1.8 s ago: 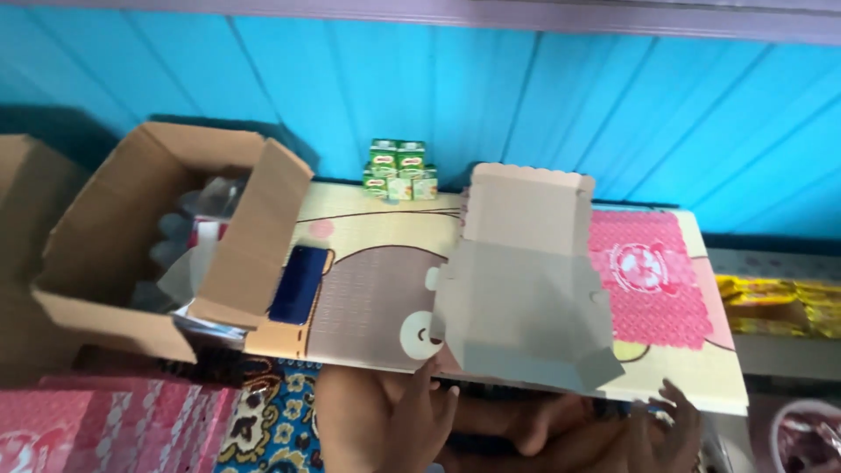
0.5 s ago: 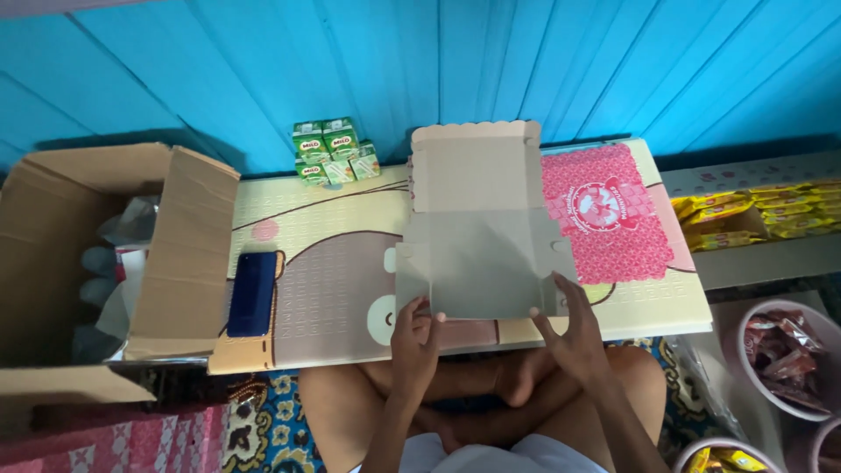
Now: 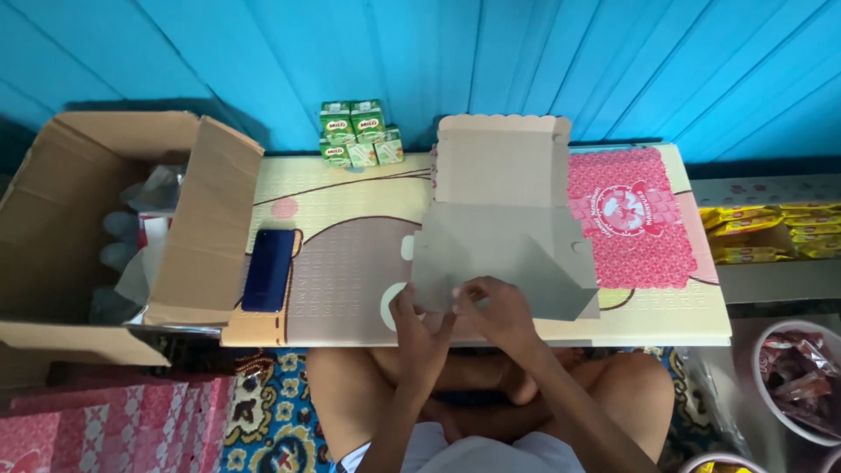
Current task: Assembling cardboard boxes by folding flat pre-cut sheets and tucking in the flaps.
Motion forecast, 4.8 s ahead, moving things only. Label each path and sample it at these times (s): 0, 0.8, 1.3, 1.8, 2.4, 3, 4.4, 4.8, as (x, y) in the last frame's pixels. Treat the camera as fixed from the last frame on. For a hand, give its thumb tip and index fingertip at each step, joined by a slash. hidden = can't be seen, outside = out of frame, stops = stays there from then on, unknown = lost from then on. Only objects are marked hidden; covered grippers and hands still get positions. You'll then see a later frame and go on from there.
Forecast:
left hand: (452, 313)/(413, 284) (427, 293)/(425, 294) (431, 298)/(435, 298) (436, 299)/(437, 299) (436, 299)/(442, 300) (433, 300)/(433, 298) (450, 300)/(438, 307) (456, 303)/(439, 305)
right hand: (460, 299)/(465, 294) (454, 296)/(461, 297) (455, 295)/(460, 300) (459, 303)/(461, 301) (457, 304)/(456, 301) (457, 301)/(453, 295) (465, 295)/(456, 288) (583, 300)/(582, 292)

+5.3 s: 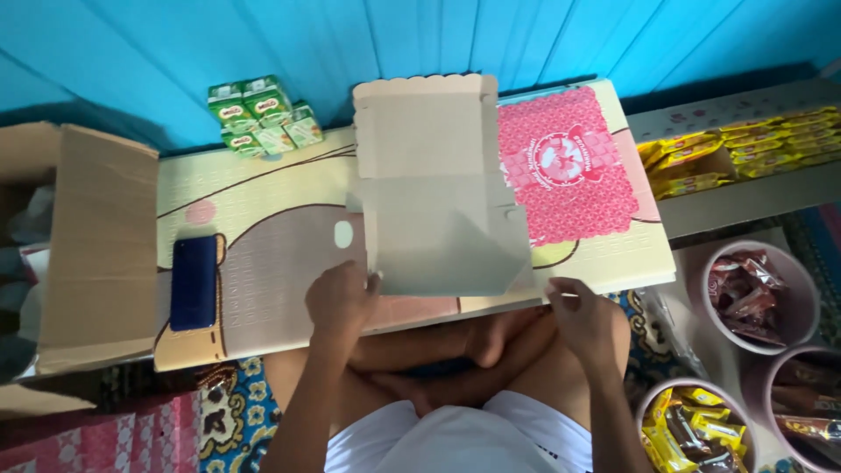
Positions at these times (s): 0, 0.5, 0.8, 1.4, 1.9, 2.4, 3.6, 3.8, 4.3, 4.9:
left hand: (374, 278)/(362, 288) (523, 287)/(508, 290) (504, 280)/(498, 291) (491, 279)/(485, 280) (488, 279)/(483, 278) (490, 278)/(485, 278) (484, 283)/(490, 275) stops
right hand: (549, 293)/(551, 287) (537, 281)/(537, 281) (532, 284)/(527, 283) (515, 287)/(509, 293) (501, 284)/(498, 298) (500, 284)/(499, 300) (496, 283)/(498, 302) (498, 284)/(497, 300) (502, 286)/(500, 295) (502, 288)/(499, 292)

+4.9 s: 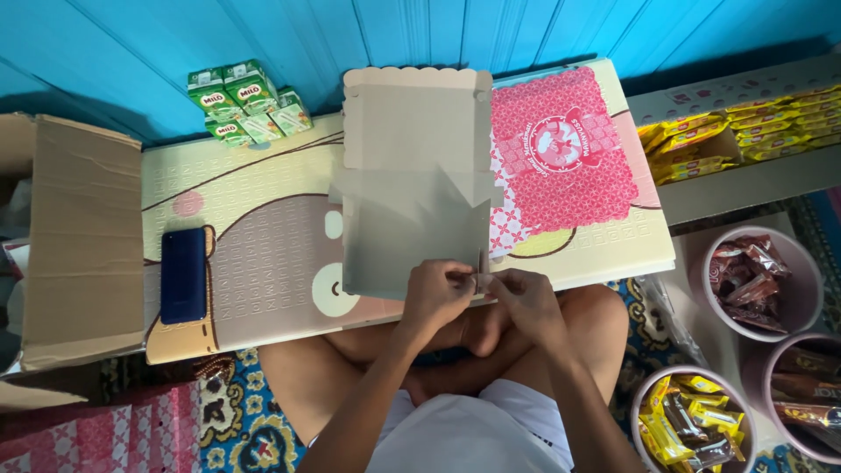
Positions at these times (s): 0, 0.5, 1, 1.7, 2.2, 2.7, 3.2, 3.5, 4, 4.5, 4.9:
pink patterned cardboard box with plain inside and scalloped lid: (417, 185) (416, 186) (412, 186) (405, 203) (400, 206) (397, 209) (401, 206) stops
left hand: (470, 281)/(471, 270) (471, 285)/(473, 272) (469, 280)/(470, 266) (366, 303)/(348, 265) (371, 314)/(350, 264) (366, 307)/(346, 265) (366, 303)/(340, 250) (359, 302)/(337, 250) (360, 276)/(341, 229) (345, 278)/(339, 232) (353, 275)/(340, 233)
right hand: (487, 281)/(485, 285) (485, 287)/(485, 285) (487, 271)/(488, 272) (481, 294)/(489, 240) (486, 295)/(483, 236) (472, 280)/(475, 232) (484, 288)/(488, 217) (485, 291)/(480, 223) (483, 263)/(479, 208) (487, 261)/(473, 212) (479, 260)/(474, 210)

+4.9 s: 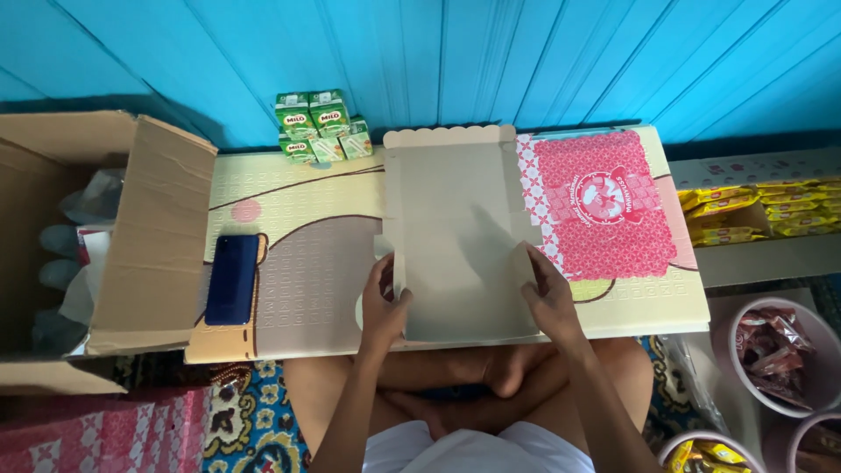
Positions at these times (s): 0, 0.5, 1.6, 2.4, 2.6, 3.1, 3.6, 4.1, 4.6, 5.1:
left hand: (403, 293)/(395, 252) (409, 296)/(393, 254) (415, 345)/(399, 343) (453, 335)/(398, 285) (453, 334)/(401, 285) (451, 334)/(404, 288) (426, 330)/(386, 287) (394, 246)/(391, 272) (406, 251)/(385, 239) (398, 256)/(396, 234)
right hand: (526, 294)/(525, 246) (529, 290)/(533, 245) (528, 346)/(538, 326) (481, 334)/(531, 269) (484, 333)/(528, 270) (489, 338)/(527, 276) (524, 335)/(547, 276) (518, 262)/(551, 238) (527, 261)/(550, 231) (528, 259)/(532, 224)

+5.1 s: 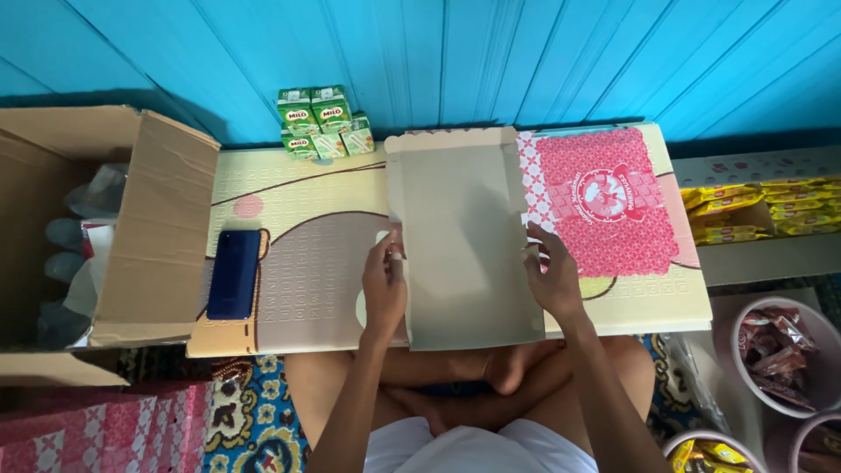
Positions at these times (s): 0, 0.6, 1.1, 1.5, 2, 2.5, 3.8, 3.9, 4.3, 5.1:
pink patterned cardboard box with plain inside and scalloped lid: (464, 239) (461, 239) (463, 237) (464, 234) (465, 235) (471, 248) (469, 269) (467, 270) (463, 270) (459, 275)
left hand: (397, 255)/(394, 233) (398, 256)/(405, 232) (396, 255)/(411, 242) (400, 248)/(407, 249) (398, 249)/(399, 250) (396, 253)/(374, 244) (397, 262)/(388, 245) (396, 261)/(388, 244) (397, 260)/(387, 249) (407, 277)/(381, 267)
right hand: (527, 258)/(531, 223) (522, 255)/(520, 224) (520, 253)/(523, 231) (518, 246)/(524, 240) (523, 251)/(529, 250) (530, 244)/(535, 243) (524, 251)/(543, 236) (523, 260)/(559, 235) (434, 311)/(437, 296) (387, 267)/(403, 281)

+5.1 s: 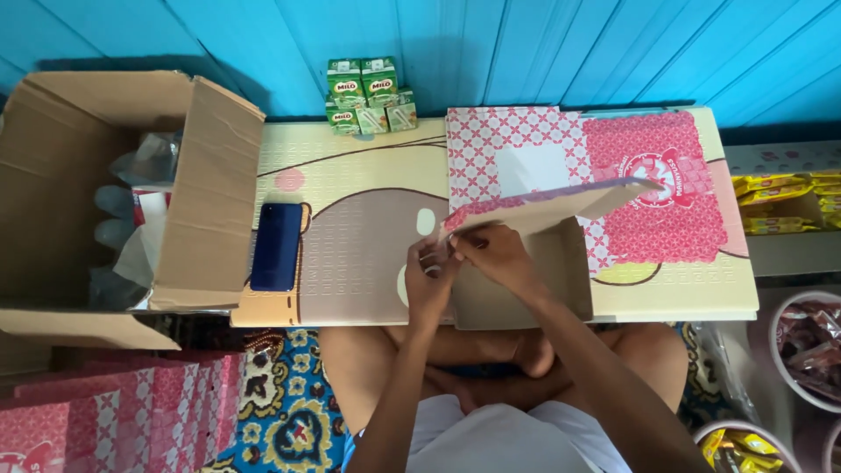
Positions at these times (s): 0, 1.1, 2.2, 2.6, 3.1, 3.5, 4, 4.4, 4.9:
left hand: (465, 252)/(435, 241) (442, 250)/(447, 254) (450, 247)/(451, 252) (451, 247)/(449, 254) (450, 243)/(447, 252) (449, 244)/(446, 251) stops
right hand: (449, 240)/(461, 255) (459, 236)/(462, 245) (464, 259)/(459, 244) stops

